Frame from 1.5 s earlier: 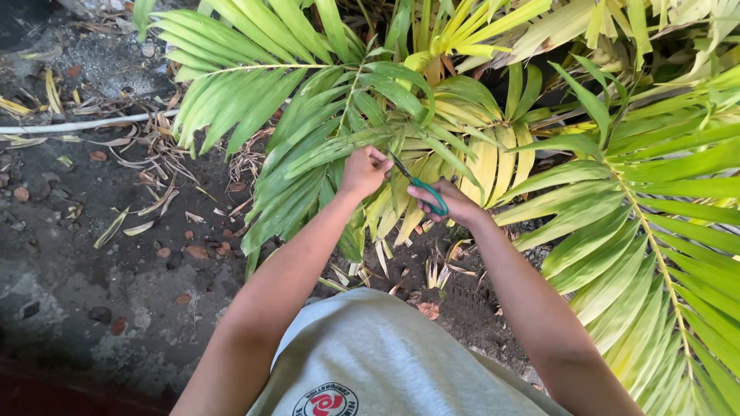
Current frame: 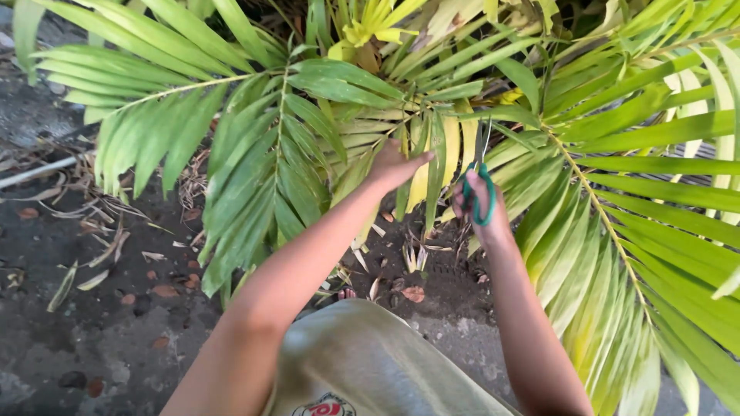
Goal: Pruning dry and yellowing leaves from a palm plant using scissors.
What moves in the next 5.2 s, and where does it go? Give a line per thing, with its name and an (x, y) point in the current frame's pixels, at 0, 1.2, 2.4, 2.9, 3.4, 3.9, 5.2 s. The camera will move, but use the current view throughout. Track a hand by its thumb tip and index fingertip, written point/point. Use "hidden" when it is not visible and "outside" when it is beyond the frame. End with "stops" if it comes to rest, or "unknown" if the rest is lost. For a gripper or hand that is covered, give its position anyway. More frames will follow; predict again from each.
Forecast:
green-handled scissors: (481, 179) (408, 169) (406, 180) (397, 189) (408, 208) (435, 256) (496, 278)
left hand: (431, 154)/(397, 144) (364, 163)/(366, 160) (358, 176)/(359, 175) (358, 192)/(360, 190) (337, 240)/(339, 235) (366, 251)/(377, 242) (447, 249)/(455, 229)
right hand: (467, 172)/(457, 190) (395, 177)/(416, 189) (400, 182)/(413, 203) (384, 195)/(397, 209) (395, 207)/(399, 224) (420, 258)/(419, 274) (482, 278)/(478, 293)

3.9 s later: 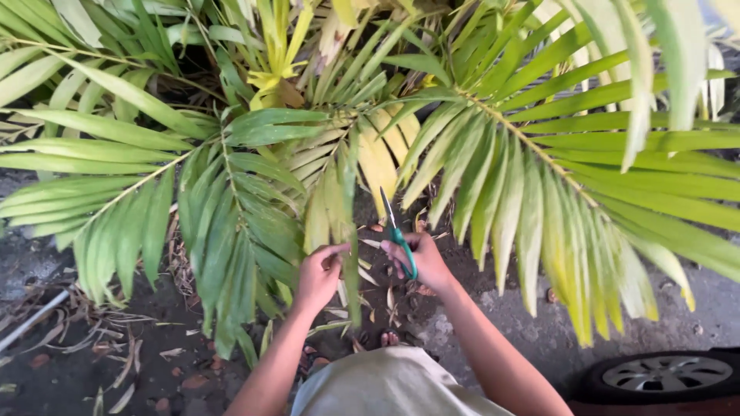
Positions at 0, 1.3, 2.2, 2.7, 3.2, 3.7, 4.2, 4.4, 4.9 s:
green-handled scissors: (398, 237) (461, 233) (451, 105) (441, 50) (434, 47) (444, 60) (451, 65) (457, 60) (451, 57)
left hand: (341, 259)/(348, 247) (416, 227)/(416, 207) (386, 91)/(380, 80) (387, 30)/(390, 44) (396, 51)/(402, 53) (402, 67)/(409, 72) (409, 74)/(416, 79) (405, 81)/(411, 85) (420, 73)/(416, 82)
right hand: (384, 243)/(392, 259) (449, 238)/(453, 254) (442, 111)/(453, 134) (431, 48)/(444, 78) (428, 40)/(434, 75) (437, 57)/(443, 91) (441, 62)/(449, 92) (440, 62)/(445, 81) (441, 72)/(442, 75)

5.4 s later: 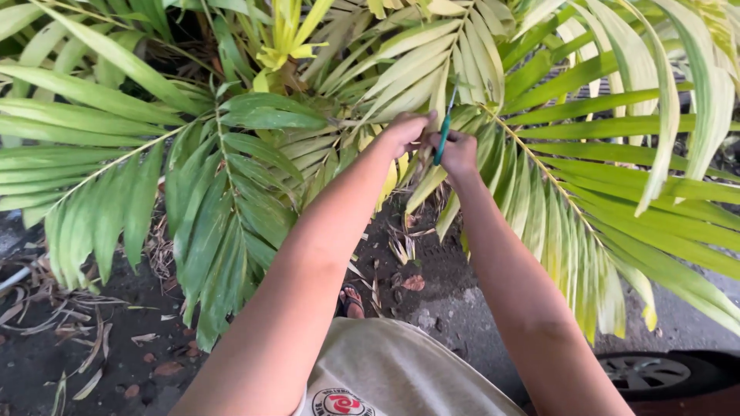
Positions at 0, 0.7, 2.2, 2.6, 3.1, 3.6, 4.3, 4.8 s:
green-handled scissors: (445, 127) (490, 193) (483, 194) (477, 185) (485, 190) (459, 144) (455, 138) (455, 132)
left hand: (436, 114)/(436, 129) (448, 124)/(446, 125) (450, 122)/(445, 125) (455, 124)/(451, 125) (446, 130)/(437, 132) (424, 137)/(421, 136) (394, 160)/(389, 163) (281, 273)/(280, 262)
right hand: (430, 137)/(427, 141) (479, 199)/(490, 218) (471, 212)/(493, 217) (473, 187)/(484, 213) (474, 200)/(490, 216) (442, 144)/(442, 154) (436, 134)/(432, 135) (437, 126)/(436, 129)

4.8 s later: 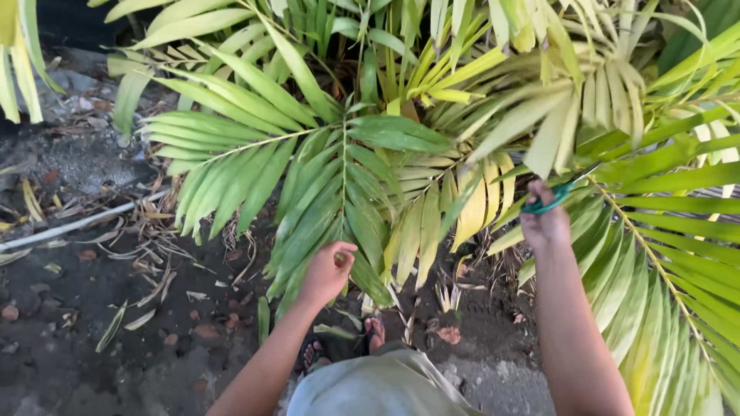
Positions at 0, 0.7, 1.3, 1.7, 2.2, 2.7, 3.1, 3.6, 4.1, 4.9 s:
green-handled scissors: (557, 193) (457, 143) (389, 240) (349, 271) (222, 375) (123, 394) (24, 328) outside outside outside
left hand: (351, 258)/(354, 249) (386, 213)/(393, 197) (322, 289)/(315, 268) (269, 392)/(264, 379) outside outside/(109, 409) (4, 331)/(30, 314) outside outside outside
right hand: (541, 182)/(538, 185) (444, 146)/(461, 157) (383, 253)/(389, 242) (342, 286)/(348, 280) (218, 395)/(228, 384) (140, 402)/(141, 392) (29, 340)/(39, 327) outside outside outside

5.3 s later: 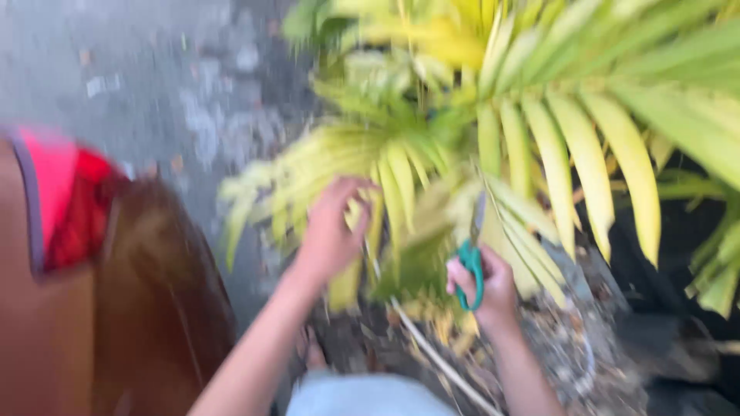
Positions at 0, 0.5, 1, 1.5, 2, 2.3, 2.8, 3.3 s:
green-handled scissors: (471, 259) (438, 165) (429, 53) (420, 33) (410, 1) (419, 1) (431, 7) outside
left hand: (368, 208)/(374, 189) (400, 177)/(408, 173) (434, 46)/(441, 59) (425, 31)/(425, 49) (412, 3)/(416, 17) (421, 2)/(426, 20) (433, 6)/(438, 26) outside/(429, 11)
right hand: (450, 259)/(459, 260) (426, 171)/(429, 171) (421, 66)/(427, 66) (435, 55)/(435, 61) (466, 44)/(461, 53) (471, 56)/(472, 67) (482, 70)/(479, 77) (468, 43)/(470, 53)

